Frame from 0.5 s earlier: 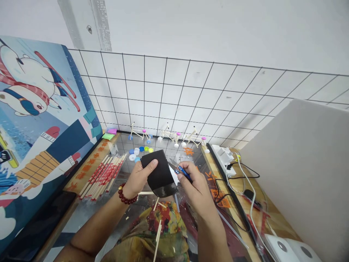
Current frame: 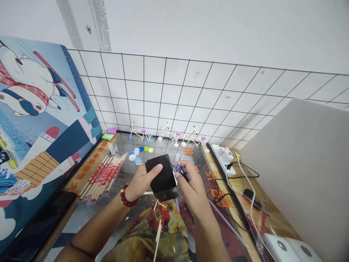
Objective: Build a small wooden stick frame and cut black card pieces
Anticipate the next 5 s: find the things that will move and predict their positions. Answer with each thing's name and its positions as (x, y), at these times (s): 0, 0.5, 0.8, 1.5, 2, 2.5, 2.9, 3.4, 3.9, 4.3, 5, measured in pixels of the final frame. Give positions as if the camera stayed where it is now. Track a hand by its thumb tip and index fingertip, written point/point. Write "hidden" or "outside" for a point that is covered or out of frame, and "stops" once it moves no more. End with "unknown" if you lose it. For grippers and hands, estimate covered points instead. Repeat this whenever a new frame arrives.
blue-handled thread snips: (179, 170) (181, 168) (183, 167) (190, 170) (183, 166) (177, 165) (172, 211) (181, 211) (180, 198) (179, 188) (178, 184)
wider black card piece: (162, 178) (162, 178) (162, 178) (170, 175) (167, 167) (159, 172) (154, 169) (161, 173) (163, 170) (162, 168) (155, 174)
narrower black card piece: hidden hidden hidden (137, 176) (106, 175) stops
left hand: (161, 165)/(165, 162) (161, 164)/(165, 158) (158, 160)/(161, 156) (138, 162)/(139, 156) (114, 162)/(112, 153) (160, 175)/(160, 177) (155, 173)/(155, 174) (161, 182)/(162, 182) (161, 179)/(164, 179) (163, 184)/(163, 177) (155, 180)/(154, 170)

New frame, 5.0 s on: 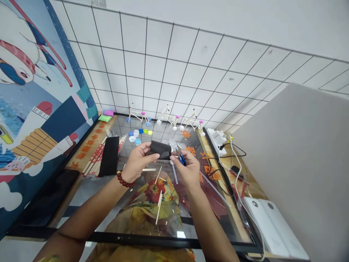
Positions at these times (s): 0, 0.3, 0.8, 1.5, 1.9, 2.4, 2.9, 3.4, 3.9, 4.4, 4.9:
blue-handled thread snips: (182, 159) (179, 155) (174, 150) (179, 146) (179, 146) (180, 147) (181, 146) (179, 148) (183, 146) stops
wider black card piece: (160, 151) (159, 141) (152, 157) (161, 157) (161, 158) (163, 161) (163, 162) (167, 164) (165, 158) (163, 161) (164, 159)
left hand: (161, 155)/(159, 147) (157, 149)/(161, 142) (156, 149)/(156, 130) (160, 144)/(154, 152) (161, 143)/(159, 147) (164, 146)/(162, 148) (164, 147)/(161, 153) (167, 149)/(165, 151) (165, 148)/(163, 153) (163, 145)/(159, 154) (164, 148)/(161, 152)

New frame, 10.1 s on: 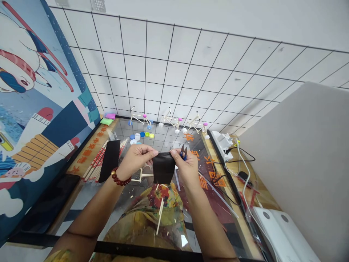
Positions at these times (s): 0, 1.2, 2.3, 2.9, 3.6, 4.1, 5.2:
blue-handled thread snips: (183, 153) (181, 154) (182, 153) (182, 155) (181, 153) (186, 153) (174, 158)
wider black card piece: (164, 168) (161, 171) (162, 167) (165, 169) (161, 170) (162, 167) (148, 160)
left hand: (160, 152)/(156, 157) (165, 155)/(164, 159) (162, 151)/(159, 157) (165, 157)/(165, 154) (164, 155)/(161, 157) (161, 153)/(158, 155) (151, 146)/(150, 150)
right hand: (171, 150)/(169, 154) (168, 154)/(166, 157) (171, 150)/(169, 155) (170, 151)/(168, 156) (168, 153)/(168, 153) (170, 153)/(172, 155) (161, 158)/(162, 162)

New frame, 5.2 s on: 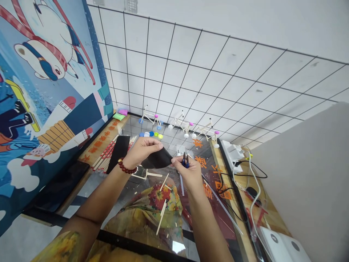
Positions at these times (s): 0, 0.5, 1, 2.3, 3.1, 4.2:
wider black card piece: (159, 159) (160, 162) (158, 169) (161, 163) stops
left hand: (165, 145)/(162, 150) (170, 153)/(167, 155) (173, 155)/(169, 160) (168, 148)/(161, 157) (169, 150)/(163, 154) (171, 155)/(163, 158)

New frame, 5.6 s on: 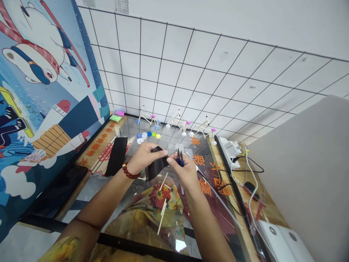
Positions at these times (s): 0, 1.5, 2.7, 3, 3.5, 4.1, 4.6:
left hand: (169, 153)/(164, 157) (169, 154)/(166, 157) (161, 141)/(165, 149) (167, 147)/(162, 154) (167, 148)/(165, 155) (165, 145)/(160, 152) (169, 149)/(160, 158)

